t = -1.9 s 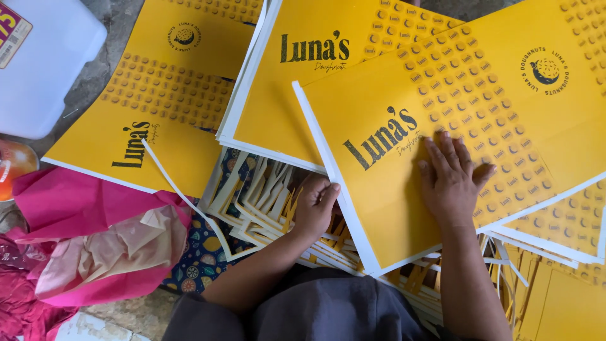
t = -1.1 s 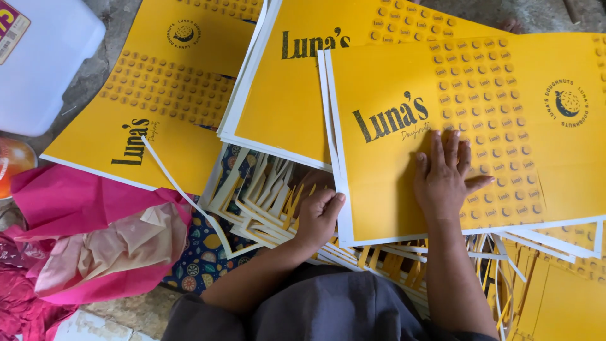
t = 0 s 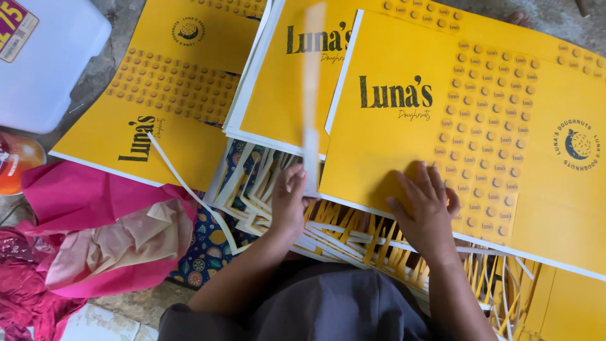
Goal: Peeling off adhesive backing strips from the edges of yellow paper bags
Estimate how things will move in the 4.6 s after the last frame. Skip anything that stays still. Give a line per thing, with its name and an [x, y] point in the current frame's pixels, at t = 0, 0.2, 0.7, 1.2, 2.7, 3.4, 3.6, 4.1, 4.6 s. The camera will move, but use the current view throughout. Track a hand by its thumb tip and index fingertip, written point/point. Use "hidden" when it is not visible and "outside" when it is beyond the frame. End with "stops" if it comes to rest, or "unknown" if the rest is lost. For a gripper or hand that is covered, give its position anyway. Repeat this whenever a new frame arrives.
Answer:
yellow Luna's printed paper sheet: [516, 147] [515, 148] [522, 144] [525, 142] [545, 156] [542, 154] [538, 152] [507, 164] [478, 146]
long white paper edge strip: [312, 192] [309, 192] [312, 190] [318, 199] [428, 230] [475, 242] [471, 246] [453, 254] [427, 246]
left hand: [305, 171]/[305, 174] [327, 188]/[329, 201] [343, 195]/[344, 205] [346, 200]/[348, 208] [467, 180]/[475, 156] [465, 178]/[473, 152] [463, 177]/[470, 151] [442, 187]/[453, 161] [440, 192]/[448, 163]
right hand: [389, 198]/[398, 175] [387, 191]/[395, 166] [392, 169]/[398, 145] [395, 163]/[403, 139] [430, 227]/[416, 233] [491, 242]/[476, 248] [483, 245]/[468, 251] [524, 276]/[505, 277] [502, 274]/[486, 282]

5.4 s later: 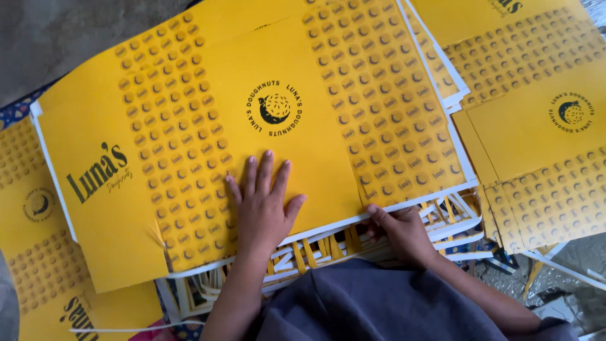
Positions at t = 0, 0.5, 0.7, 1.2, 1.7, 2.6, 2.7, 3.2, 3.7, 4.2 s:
yellow Luna's printed paper sheet: [227, 137] [227, 147] [228, 146] [225, 150] [220, 148] [220, 141] [222, 141] [222, 142] [232, 142] [235, 148]
long white paper edge strip: [317, 231] [343, 242] [331, 235] [329, 231] [370, 241] [403, 240] [405, 240] [412, 238] [444, 161] [445, 131]
left hand: [307, 196]/[288, 165] [306, 199]/[289, 168] [306, 199]/[288, 168] [298, 204]/[280, 174] [293, 207]/[277, 176] [287, 214]/[277, 180] [286, 215]/[277, 181] [283, 217]/[276, 185] [282, 220]/[277, 193] [278, 220]/[277, 198]
right hand: [371, 209]/[371, 219] [374, 222]/[376, 229] [388, 212]/[382, 222] [463, 185]/[452, 194] [457, 197]/[452, 208] [443, 172]/[445, 186] [444, 171]/[446, 188] [454, 145]/[432, 149] [449, 171]/[450, 185] [438, 146]/[438, 157]

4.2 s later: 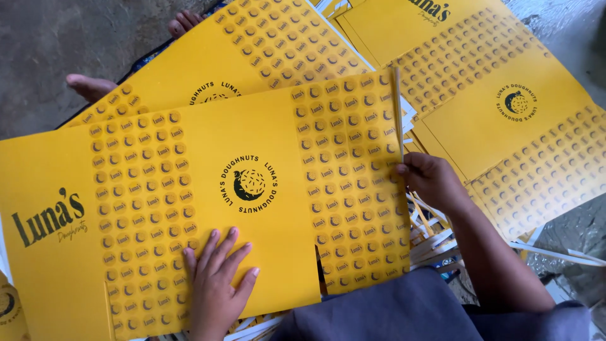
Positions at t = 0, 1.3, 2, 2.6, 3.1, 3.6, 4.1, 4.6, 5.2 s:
yellow Luna's printed paper sheet: [197, 207] [199, 206] [256, 176] outside outside [234, 226] stops
long white paper edge strip: [401, 152] [412, 121] hidden hidden hidden hidden hidden hidden hidden
left hand: [255, 270]/[250, 247] [256, 267]/[250, 244] [299, 256]/[295, 229] [346, 244]/[350, 222] [319, 243]/[320, 221] [246, 269]/[236, 250] [163, 324]/[138, 310] [160, 318]/[132, 312] [154, 325]/[139, 305]
right hand: [398, 166]/[400, 176] [406, 151]/[410, 130] [442, 165]/[450, 148] [554, 217]/[567, 219] [517, 196]/[556, 189] [482, 191]/[506, 174] [283, 240]/[261, 215] [226, 257]/[201, 232] [235, 268]/[199, 233]

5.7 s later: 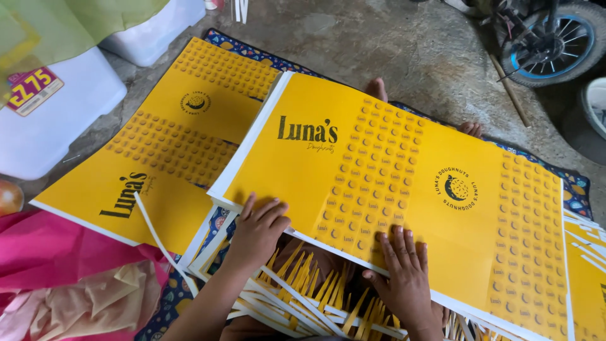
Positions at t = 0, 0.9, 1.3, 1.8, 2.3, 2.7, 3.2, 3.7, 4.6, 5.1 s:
yellow Luna's printed paper sheet: [419, 185] [468, 208] [491, 225] [487, 211] [480, 206] [485, 206] [484, 206] [489, 209] [496, 215] [494, 212]
long white paper edge strip: [379, 269] [427, 304] [433, 318] [369, 340] [361, 299] [355, 292] [355, 289] [357, 291] [362, 306] [365, 312]
left hand: [283, 225]/[286, 223] [369, 299]/[375, 294] [374, 330]/[392, 311] [358, 305]/[363, 276] [321, 191]/[303, 162] [327, 198]/[321, 178] [326, 196]/[322, 199] [312, 200]/[312, 204] [347, 250]/[351, 226] [334, 259]/[325, 228]
right hand: [364, 273]/[381, 233] [523, 318]/[515, 290] [456, 296]/[465, 276] [439, 271]/[445, 245] [417, 260]/[429, 236] [417, 261]/[429, 236] [416, 261]/[428, 236] [414, 258]/[428, 235] [416, 255]/[432, 233] [416, 253]/[432, 234]

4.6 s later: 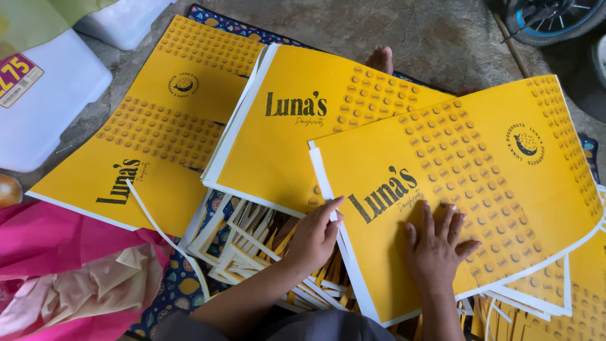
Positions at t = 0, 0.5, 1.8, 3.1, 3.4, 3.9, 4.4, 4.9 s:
yellow Luna's printed paper sheet: [492, 180] [492, 179] [497, 199] [505, 206] [507, 208] [508, 210] [508, 204] [504, 213]
long white paper edge strip: [355, 277] [360, 282] [318, 253] [316, 250] [315, 247] [312, 244] [320, 258] [317, 258]
left hand: [338, 223]/[341, 198] [325, 232]/[315, 202] [317, 226]/[314, 240] [327, 253]/[324, 266] [327, 252]/[329, 261] [329, 250]/[333, 267] [332, 262]/[330, 273] [319, 264]/[306, 279]
right hand: [410, 224]/[426, 202] [410, 223]/[427, 203] [401, 225]/[414, 205] [402, 222]/[419, 199] [403, 219]/[420, 198] [402, 219]/[420, 199] [401, 224]/[417, 200] [419, 243]/[420, 230]

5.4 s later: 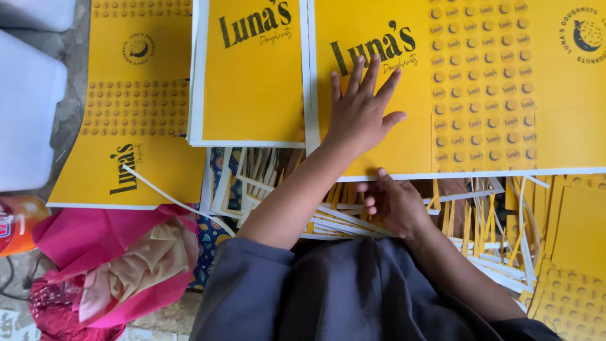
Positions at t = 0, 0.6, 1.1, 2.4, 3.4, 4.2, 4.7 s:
yellow Luna's printed paper sheet: [526, 66] [542, 69] [527, 84] [484, 100] [475, 92] [472, 88] [458, 88]
long white paper edge strip: [374, 177] [403, 177] [410, 204] [435, 227] [439, 219] stops
left hand: [404, 114]/[397, 72] [403, 116]/[397, 76] [384, 131]/[378, 94] [342, 136]/[340, 100] [337, 134]/[335, 100] [337, 135]/[333, 101] [323, 134]/[321, 100]
right hand: [380, 172]/[373, 182] [419, 173]/[397, 189] [430, 192]/[419, 209] [464, 216]/[454, 232] [472, 210]/[458, 226] [486, 216]/[482, 211] [487, 222]/[480, 218]

